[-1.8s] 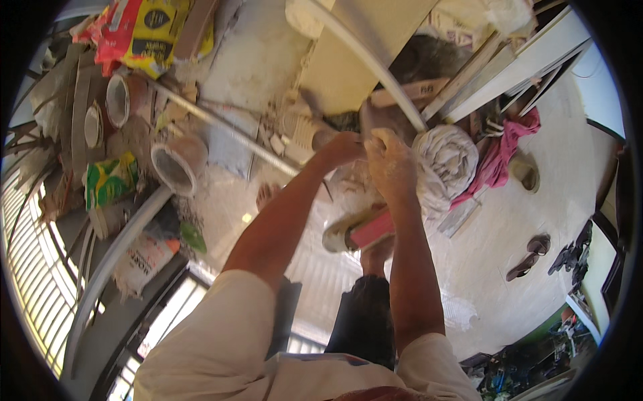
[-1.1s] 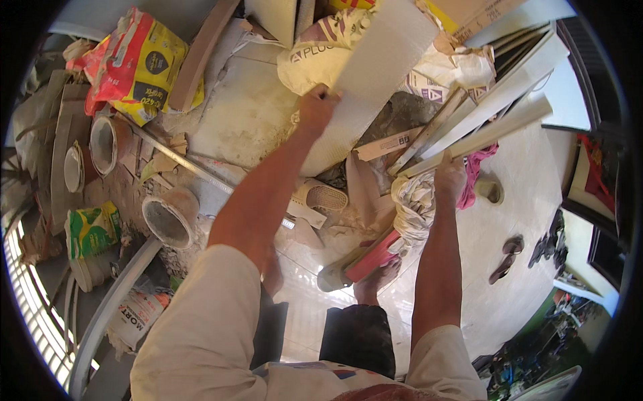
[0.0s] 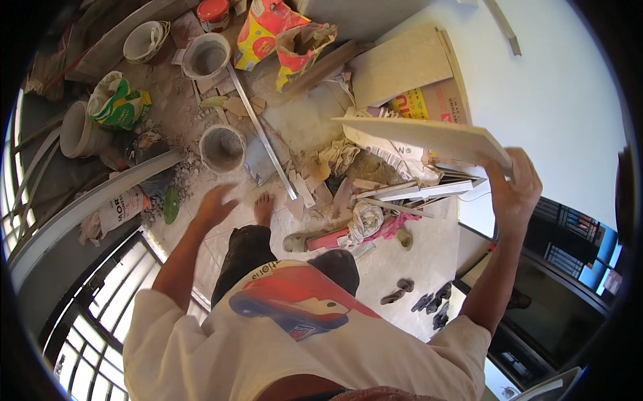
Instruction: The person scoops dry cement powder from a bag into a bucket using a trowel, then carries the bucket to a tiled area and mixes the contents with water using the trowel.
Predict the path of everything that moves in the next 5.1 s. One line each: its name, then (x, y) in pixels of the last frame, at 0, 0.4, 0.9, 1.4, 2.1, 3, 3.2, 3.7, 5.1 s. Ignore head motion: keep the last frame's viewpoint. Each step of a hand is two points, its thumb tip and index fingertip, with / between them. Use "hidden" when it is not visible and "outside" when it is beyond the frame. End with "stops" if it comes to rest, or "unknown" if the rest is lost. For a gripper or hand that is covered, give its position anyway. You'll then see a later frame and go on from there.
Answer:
cement-stained gray bucket: (223, 149) (223, 149) (223, 149) (223, 149) (223, 149) (221, 169) (234, 192) (316, 273) (429, 322)
large beige tile: (427, 138) (416, 40) (378, 31) (375, 29) (387, 27) hidden hidden hidden hidden
left hand: (237, 204)/(235, 186) (194, 251)/(195, 250) (253, 188)/(252, 188) (270, 166)/(268, 170) (234, 189)/(236, 190) (196, 221)/(195, 217) (220, 224)/(228, 214) (275, 286)/(284, 273) (408, 333)/(407, 328)
right hand: (491, 160)/(501, 158) (467, 43)/(467, 35) (409, 28)/(402, 24) (404, 18)/(402, 11) (402, 62)/(403, 53) (257, 169)/(264, 169) (297, 198)/(297, 188) (393, 271)/(391, 262) (363, 345)/(362, 343)

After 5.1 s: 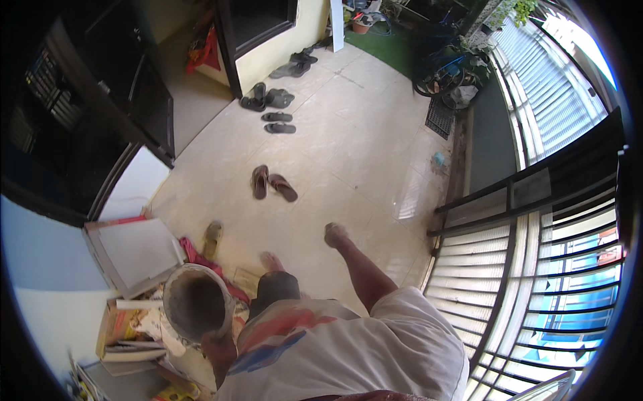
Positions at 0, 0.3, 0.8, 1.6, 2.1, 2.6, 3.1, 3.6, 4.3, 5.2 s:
cement-stained gray bucket: (198, 303) (186, 208) (199, 160) (308, 44) (351, 27) (367, 9) (365, 5) (355, 7) (366, 13) (370, 18)
left hand: (225, 320)/(222, 325) (202, 235)/(201, 240) (216, 192)/(208, 191) (297, 56)/(302, 58) (342, 34)/(345, 37) (361, 13)/(362, 17) (365, 8)/(365, 11) (361, 6)/(359, 9) (369, 4)/(369, 7) (380, 14)/(379, 17)
right hand: (338, 235)/(339, 234) (339, 221)/(341, 221) (351, 169)/(353, 170) (375, 133)/(376, 136) (407, 107)/(405, 109) (410, 80)/(410, 82) (414, 46)/(414, 47) (389, 29)/(390, 29) outside outside

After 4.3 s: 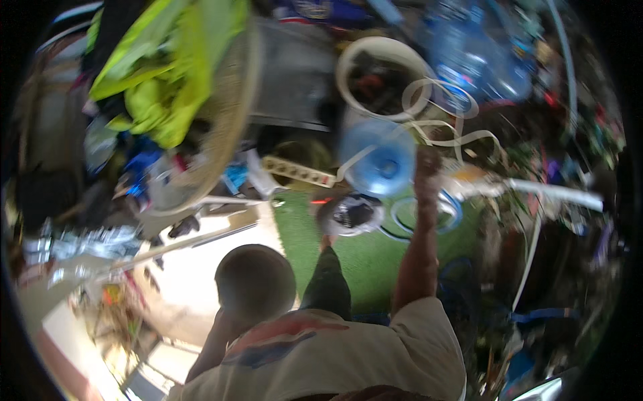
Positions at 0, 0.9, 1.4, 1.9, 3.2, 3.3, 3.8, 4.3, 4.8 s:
cement-stained gray bucket: (255, 282) (241, 302) (223, 341) (205, 360) (117, 313) (112, 309) (87, 261) (73, 220) (62, 170)
left hand: (239, 304)/(244, 301) (241, 327)/(246, 320) (237, 353)/(237, 349) (214, 367)/(213, 362) (125, 320)/(125, 320) (119, 316)/(119, 314) (92, 273)/(92, 270) (77, 233)/(76, 229) (64, 183)/(65, 180)
right hand: (419, 155)/(419, 153) (351, 207)/(357, 200) (306, 284)/(313, 277) (216, 264)/(215, 259) (138, 283)/(139, 282) (133, 282)/(132, 280) (118, 256)/(119, 254) (111, 222)/(114, 224) (89, 152)/(90, 151)

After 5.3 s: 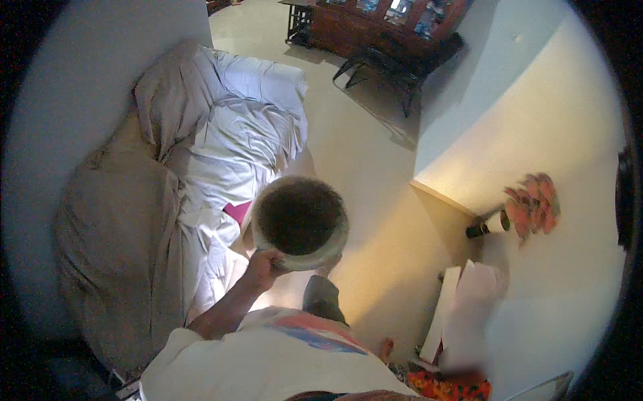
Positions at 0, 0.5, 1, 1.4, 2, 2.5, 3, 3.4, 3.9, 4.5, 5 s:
cement-stained gray bucket: (299, 223) (347, 102) (321, 42) (278, 25) (222, 17) (183, 23) (153, 29) (136, 31) (118, 36) (100, 39) (88, 51)
left hand: (280, 252)/(284, 249) (334, 118)/(336, 119) (317, 50)/(318, 52) (282, 30)/(283, 32) (227, 18)/(228, 20) (188, 22)/(187, 25) (155, 27)/(155, 30) (137, 30)/(137, 33) (119, 36)/(119, 39) (100, 39)/(101, 42) (88, 50)/(88, 52)
right hand: (359, 333)/(361, 334) (406, 181)/(405, 184) (382, 118)/(384, 119) (343, 54)/(345, 54) (285, 37)/(287, 37) (220, 18)/(223, 19) (205, 29)/(208, 27) (165, 27)/(167, 27) (155, 32)/(156, 32) (125, 35)/(126, 35) (115, 43)/(115, 43)

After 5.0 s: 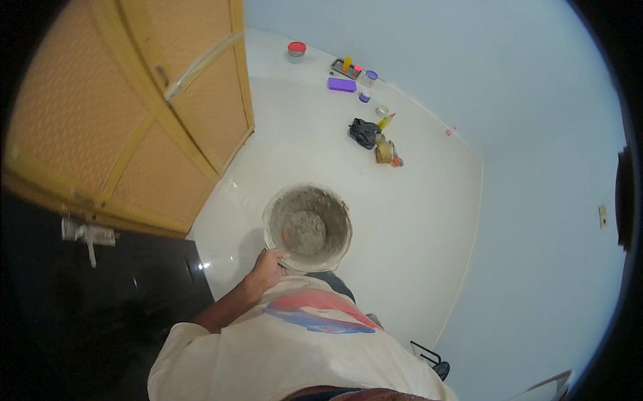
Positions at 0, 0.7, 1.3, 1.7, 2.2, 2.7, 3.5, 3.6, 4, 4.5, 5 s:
cement-stained gray bucket: (307, 228) (299, 54) (282, 5) outside outside outside (135, 24) (132, 25) (113, 39) (86, 59) (69, 79)
left hand: (288, 252)/(292, 239) (293, 65)/(293, 70) (278, 8)/(277, 15) outside outside outside (141, 19)/(141, 22) (138, 20)/(138, 23) (118, 34)/(117, 36) (91, 53)/(91, 56) (72, 73)/(72, 78)
right hand: (356, 319)/(358, 315) (382, 98)/(382, 101) (346, 66)/(348, 68) (300, 12)/(302, 13) (264, 5)/(266, 6) outside (176, 10)/(178, 9) (169, 12)/(171, 12) (139, 26)/(139, 27) (123, 45)/(123, 45) (86, 65)/(88, 65)

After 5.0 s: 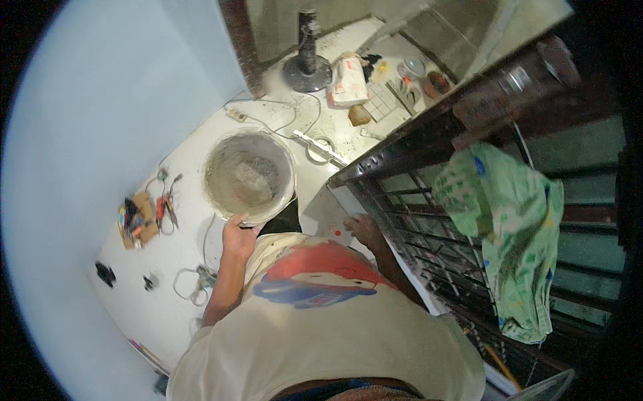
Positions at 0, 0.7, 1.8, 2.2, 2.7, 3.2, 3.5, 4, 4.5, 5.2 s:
cement-stained gray bucket: (249, 177) (287, 95) (386, 133) (398, 130) (394, 125) (402, 84) (378, 77) (384, 81) (387, 68) (384, 71)
wooden-handled trowel: hidden (395, 132) (402, 154) (391, 168) (404, 161) (452, 77) (426, 47) (408, 72) (417, 58) (432, 96)
left hand: (245, 216)/(245, 202) (261, 109)/(271, 108) (372, 119)/(372, 123) (386, 120)/(385, 124) (380, 113)/(380, 118) (403, 62)/(407, 66) (393, 60)/(390, 62) (413, 74)/(407, 80) (401, 55)/(404, 62) (391, 52)/(400, 60)
right hand: (343, 225)/(346, 225) (341, 131)/(342, 137) (385, 163)/(387, 170) (364, 182)/(367, 188) (377, 173)/(372, 174) (443, 103)/(444, 106) (428, 85)/(427, 76) (407, 110)/(407, 103) (427, 87)/(427, 93) (413, 116)/(414, 119)

